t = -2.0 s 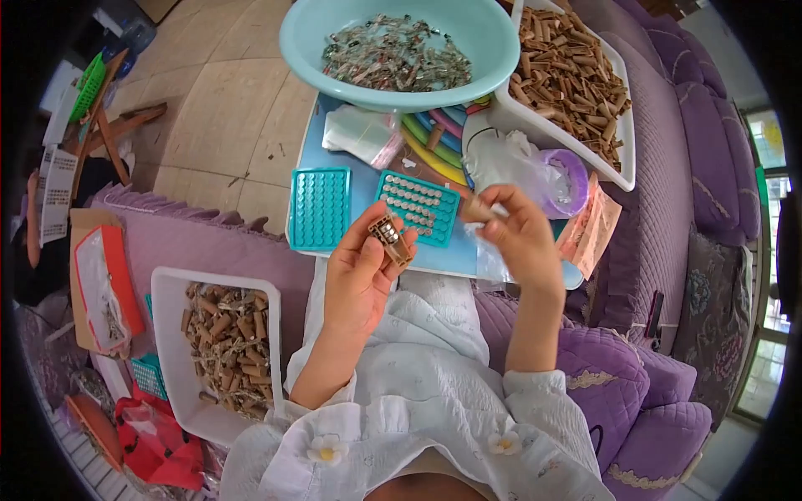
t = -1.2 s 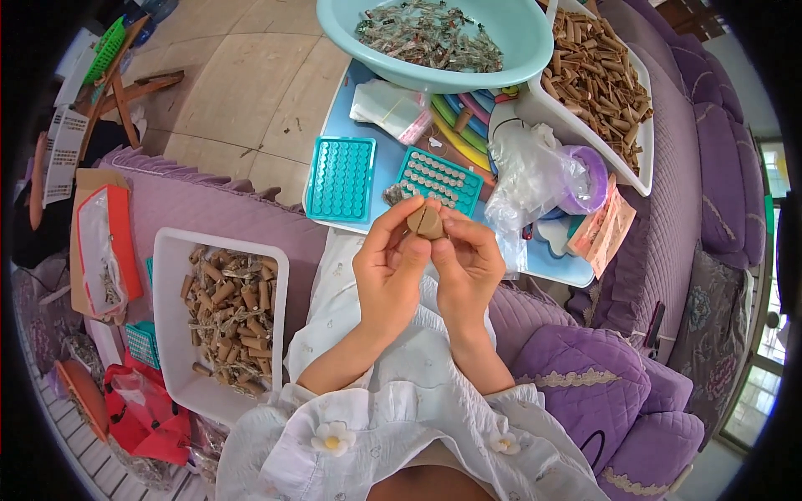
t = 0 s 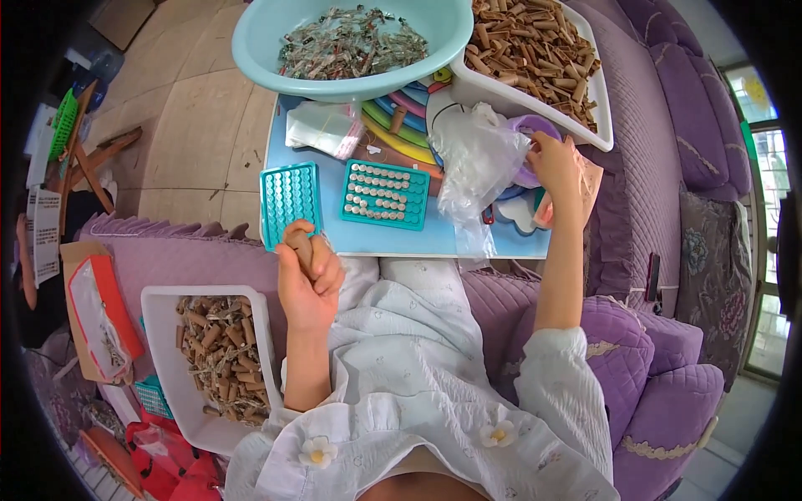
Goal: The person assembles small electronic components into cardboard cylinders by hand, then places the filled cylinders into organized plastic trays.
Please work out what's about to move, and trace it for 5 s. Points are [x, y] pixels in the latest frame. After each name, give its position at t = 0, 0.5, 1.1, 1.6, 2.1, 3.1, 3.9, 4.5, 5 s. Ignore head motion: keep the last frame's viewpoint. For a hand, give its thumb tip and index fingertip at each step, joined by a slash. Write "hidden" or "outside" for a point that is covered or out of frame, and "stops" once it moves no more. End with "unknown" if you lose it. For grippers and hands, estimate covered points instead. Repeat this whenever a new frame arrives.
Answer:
brown cylinder shell with electronics: [299, 247] [337, 236] [385, 254] [392, 265] [395, 267] [377, 278] [401, 301] [238, 367] hidden
left hand: [270, 248]/[309, 226] [315, 236]/[331, 211] [357, 241]/[395, 233] [365, 253]/[402, 235] [373, 250]/[408, 247] [385, 289]/[370, 282] [427, 329]/[399, 252] [201, 360]/[212, 355] [196, 293]/[184, 257]
right hand: [533, 148]/[532, 140] [540, 136]/[541, 130] [417, 217]/[416, 210] [403, 238]/[404, 236] [398, 239]/[401, 237] [437, 247]/[419, 260] [395, 323]/[382, 299] [315, 327]/[292, 286] [544, 61]/[543, 56]

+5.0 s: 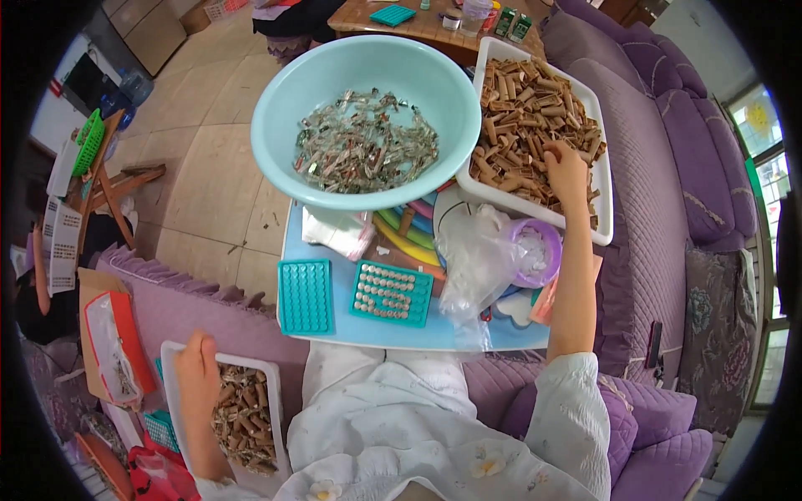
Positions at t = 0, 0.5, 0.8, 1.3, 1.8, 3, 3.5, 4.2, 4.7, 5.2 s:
brown cylinder shell with electronics: hidden hidden hidden [588, 132] [492, 181] [370, 329] [360, 338] [340, 352] [316, 353] [324, 357]
bundled wire light component: hidden hidden hidden [346, 52] [356, 166] [357, 344] [344, 347] [336, 351] [312, 351] [321, 355]
left hand: [217, 364]/[207, 331] [347, 130]/[353, 117] [373, 96]/[374, 94] [354, 55]/[356, 53] [364, 175]/[377, 154] [359, 350]/[340, 331] [346, 352]/[321, 332] [333, 365]/[351, 328] [306, 359]/[311, 333] [316, 361]/[312, 326]
right hand: [550, 153]/[550, 147] [513, 109]/[509, 99] [528, 98]/[534, 90] [584, 138]/[591, 126] [482, 183]/[484, 165] [379, 337]/[375, 313] [373, 348]/[365, 326] [355, 358]/[347, 336] [356, 353]/[357, 327] [361, 362]/[352, 326]

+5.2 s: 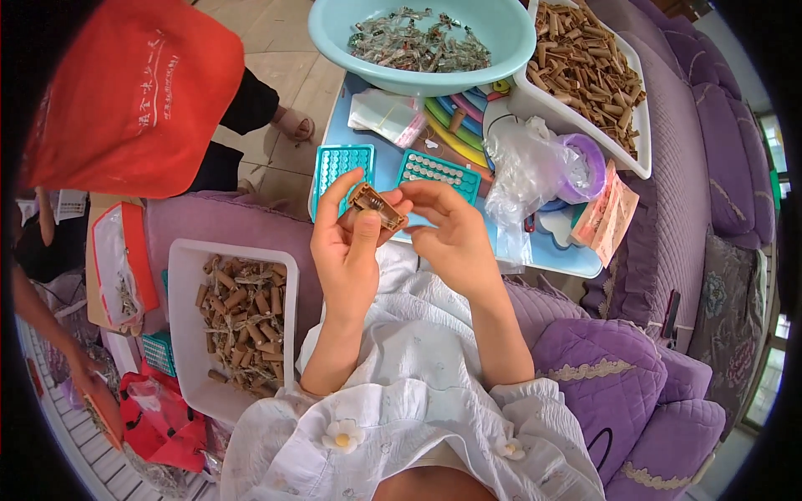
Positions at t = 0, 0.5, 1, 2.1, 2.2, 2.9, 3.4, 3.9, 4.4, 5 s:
brown cylinder shell with electronics: [377, 208] [374, 219] [366, 219] [394, 230] [387, 233] [391, 233] [381, 236] [385, 236] [402, 241] [446, 253]
left hand: [370, 207]/[367, 175] [376, 224]/[369, 200] [359, 213]/[360, 191] [395, 228]/[399, 207] [388, 227]/[395, 209] [390, 227]/[396, 208] [383, 227]/[392, 213] [384, 228]/[394, 213] [403, 245]/[411, 225] [448, 257]/[458, 242]
right hand: [413, 231]/[409, 187] [383, 225]/[380, 208] [463, 178]/[461, 170] [411, 232]/[404, 221] [423, 220]/[418, 208] [436, 203]/[437, 194] [453, 198]/[449, 186] [457, 198]/[457, 192] [417, 243]/[417, 236] [464, 257]/[455, 220]

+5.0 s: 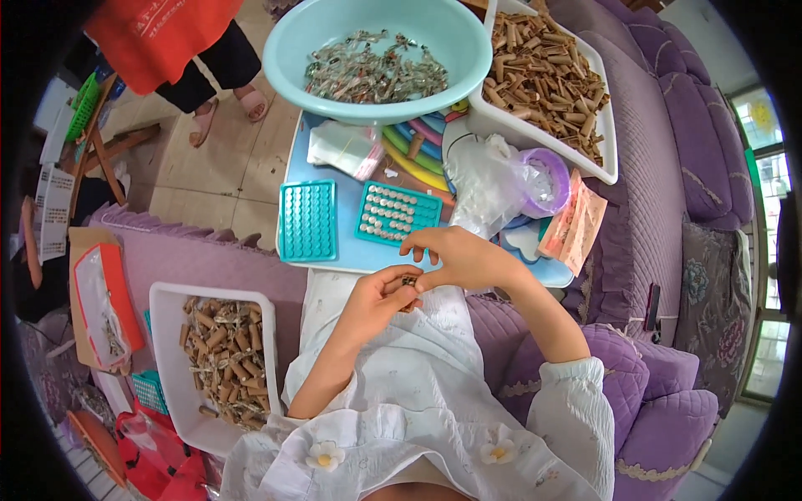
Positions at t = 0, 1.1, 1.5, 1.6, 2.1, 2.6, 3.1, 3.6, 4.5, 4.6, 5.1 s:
brown cylinder shell with electronics: [409, 284] [384, 248] [372, 247] [366, 254] [360, 271] [367, 278] [335, 252] [355, 264] [380, 267] [390, 273] [396, 285]
brown half-cylinder cover: hidden [553, 107] [451, 234] [437, 245] [378, 266] hidden hidden hidden hidden hidden hidden
left hand: [411, 288]/[420, 272] [367, 242]/[379, 221] [351, 247]/[360, 212] [348, 257]/[354, 217] [368, 290]/[356, 248] [370, 290]/[381, 255] [306, 248]/[332, 228] [332, 250]/[371, 248] [353, 253]/[383, 235] [362, 264]/[388, 241] [369, 272]/[405, 252]
right hand: [425, 289]/[414, 253] [546, 125]/[551, 110] [442, 260]/[442, 213] [424, 269]/[435, 219] [383, 287]/[385, 253] [374, 294]/[385, 281] [500, 207]/[502, 194] [542, 164]/[542, 162] [561, 165]/[558, 160] [518, 197]/[514, 190] [414, 263]/[410, 257]

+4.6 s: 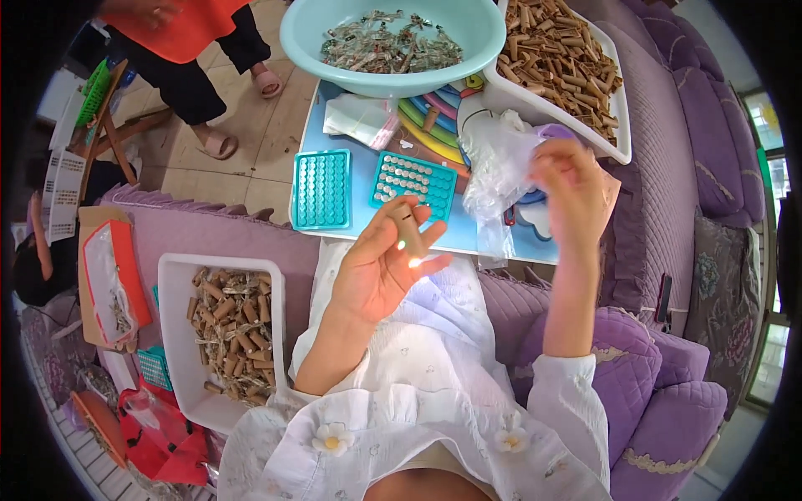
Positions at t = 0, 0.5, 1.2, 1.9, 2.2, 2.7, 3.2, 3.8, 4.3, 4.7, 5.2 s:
brown cylinder shell with electronics: [409, 232] [414, 245] [380, 243] hidden hidden hidden hidden hidden hidden hidden hidden
brown cylinder shell with electronics: hidden hidden hidden hidden hidden hidden [598, 30] [424, 123] [413, 154] [400, 161] [388, 165]
bundled wire light component: hidden hidden hidden hidden hidden [417, 25] outside [408, 134] [392, 158] [397, 160] [383, 162]
left hand: [381, 221]/[408, 200] [387, 229]/[423, 213] [383, 241]/[398, 225] [277, 243]/[265, 216] [370, 73]/[373, 67] [409, 32]/[412, 28] outside [423, 156]/[414, 128] [401, 164]/[383, 138] [403, 167]/[404, 136] [384, 165]/[386, 143]
right hand: [537, 162]/[534, 156] [433, 221]/[429, 214] [399, 246]/[391, 236] [558, 38]/[561, 37] [543, 36]/[553, 43] [527, 42]/[529, 37] [591, 24]/[592, 23] [432, 123]/[420, 117] [420, 166]/[414, 135] [412, 177]/[410, 146] [427, 184]/[431, 165]

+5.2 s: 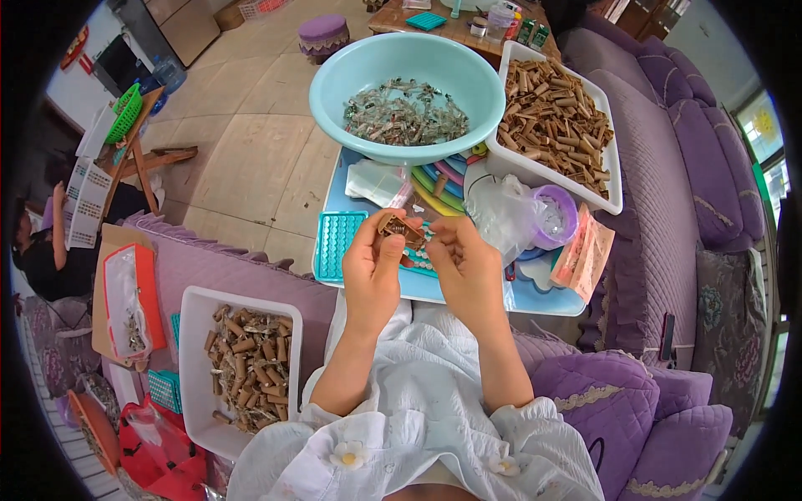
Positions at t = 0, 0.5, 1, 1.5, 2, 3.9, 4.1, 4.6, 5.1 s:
brown cylinder shell with electronics: [401, 230] [408, 247] [404, 232] [363, 246] [380, 269] [401, 281] [402, 282] [382, 283] [388, 285]
bundled wire light component: [397, 228] [404, 243] hidden hidden hidden hidden hidden hidden hidden
left hand: [399, 231]/[400, 212] [397, 242]/[407, 223] [407, 241]/[408, 219] [355, 240]/[355, 220] [374, 265]/[376, 241] [400, 278]/[406, 259] [404, 279]/[410, 261] [382, 274]/[392, 264] [388, 277]/[397, 265]
right hand: [434, 247]/[437, 230] [432, 266]/[429, 227] [411, 245]/[407, 228] [439, 240]/[439, 229] [418, 247]/[420, 232] [427, 257]/[426, 251] [417, 276]/[412, 267] [450, 262]/[450, 247] [447, 263]/[448, 251]

